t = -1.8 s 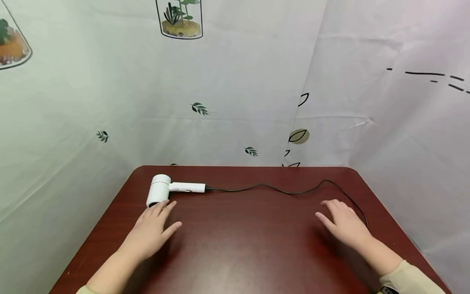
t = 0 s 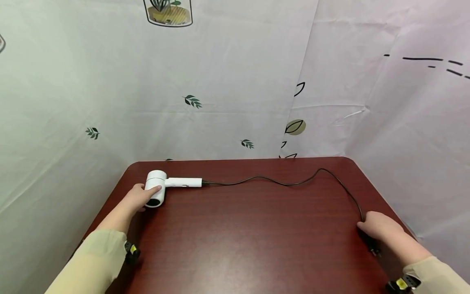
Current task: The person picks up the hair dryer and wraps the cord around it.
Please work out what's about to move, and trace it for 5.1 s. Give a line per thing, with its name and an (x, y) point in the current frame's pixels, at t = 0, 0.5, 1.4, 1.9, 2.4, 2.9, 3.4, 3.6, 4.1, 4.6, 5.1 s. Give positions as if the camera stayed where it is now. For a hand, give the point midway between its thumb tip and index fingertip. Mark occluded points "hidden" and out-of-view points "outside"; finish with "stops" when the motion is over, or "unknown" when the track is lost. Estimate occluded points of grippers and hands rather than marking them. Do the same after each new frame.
white hair dryer with black cord: (164, 185) (163, 184) (161, 183) (160, 180) (163, 177) (173, 176) (178, 174) (181, 173) (187, 173) (198, 175) (204, 177)
left hand: (144, 188) (146, 188) (147, 191) (145, 187) (149, 184) (158, 182) (163, 180) (166, 179) (173, 180) (182, 182) (188, 184)
right hand: (364, 229) (363, 226) (353, 220) (340, 218) (328, 217) (313, 216) (301, 216) (295, 215) (279, 215) (265, 219) (251, 221)

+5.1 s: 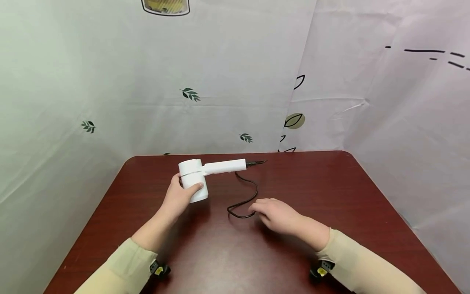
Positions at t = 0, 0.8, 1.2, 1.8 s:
white hair dryer with black cord: (203, 172) (207, 179) (208, 182) hidden
left hand: (186, 179) (191, 185) (192, 188) unknown
right hand: (250, 215) (240, 210) (238, 206) unknown

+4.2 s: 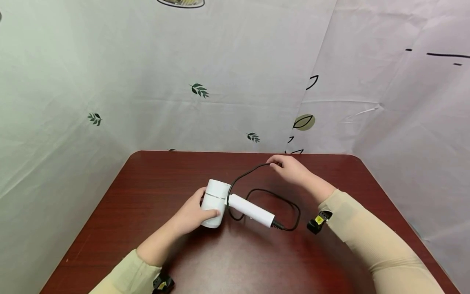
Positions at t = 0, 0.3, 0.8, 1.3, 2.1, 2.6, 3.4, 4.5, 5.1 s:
white hair dryer with black cord: (225, 201) (224, 200) (224, 200) (223, 199) (222, 201) (224, 204) (223, 207) (216, 203) (214, 202)
left hand: (210, 202) (209, 200) (209, 200) (208, 200) (207, 202) (209, 204) (208, 207) (201, 206) (199, 207)
right hand: (266, 166) (270, 165) (278, 165) (281, 165) (285, 163) (289, 162) (299, 163) (319, 168) (328, 172)

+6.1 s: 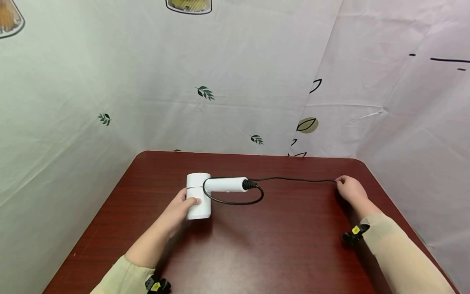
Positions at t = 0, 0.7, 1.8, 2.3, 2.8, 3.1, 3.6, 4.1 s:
white hair dryer with black cord: (209, 189) (198, 178) (179, 172) (180, 173) (189, 176) (199, 182) (210, 192) (216, 200)
left hand: (193, 196) (183, 187) (166, 180) (165, 181) (174, 184) (183, 188) (193, 195) (200, 202)
right hand: (338, 182) (340, 189) (334, 199) (320, 197) (297, 188) (281, 179) (270, 166) (275, 155)

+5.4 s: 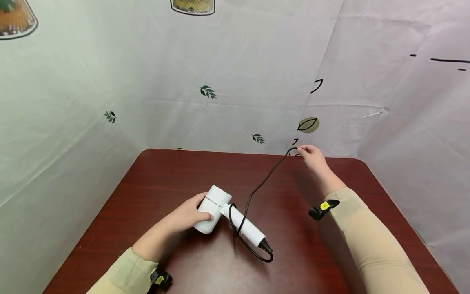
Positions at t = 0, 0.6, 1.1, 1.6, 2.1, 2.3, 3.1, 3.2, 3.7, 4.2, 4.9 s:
white hair dryer with black cord: (222, 210) (220, 213) (221, 218) (219, 225) (220, 226) (221, 224) (216, 184) (214, 181) (202, 174) (194, 169) (196, 175)
left hand: (208, 209) (206, 213) (207, 218) (207, 221) (208, 222) (209, 220) (202, 191) (201, 189) (193, 184) (186, 180) (185, 183)
right hand: (296, 149) (304, 155) (309, 156) (321, 161) (331, 167) (330, 171) (322, 180) (321, 182) (317, 192) (307, 211) (276, 224)

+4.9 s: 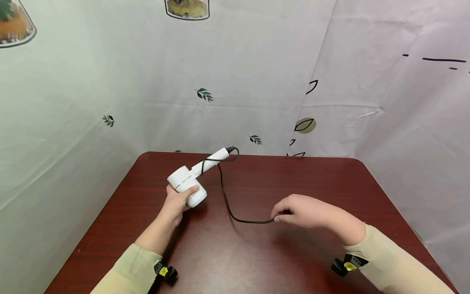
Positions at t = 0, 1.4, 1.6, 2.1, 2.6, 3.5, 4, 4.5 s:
white hair dryer with black cord: (194, 176) (221, 201) (222, 203) (225, 212) stops
left hand: (182, 185) (208, 205) (208, 206) (212, 214) (211, 216) (211, 218) stops
right hand: (272, 224) (247, 179) (247, 177) (251, 173) (263, 171) (278, 169) (279, 171) (283, 174)

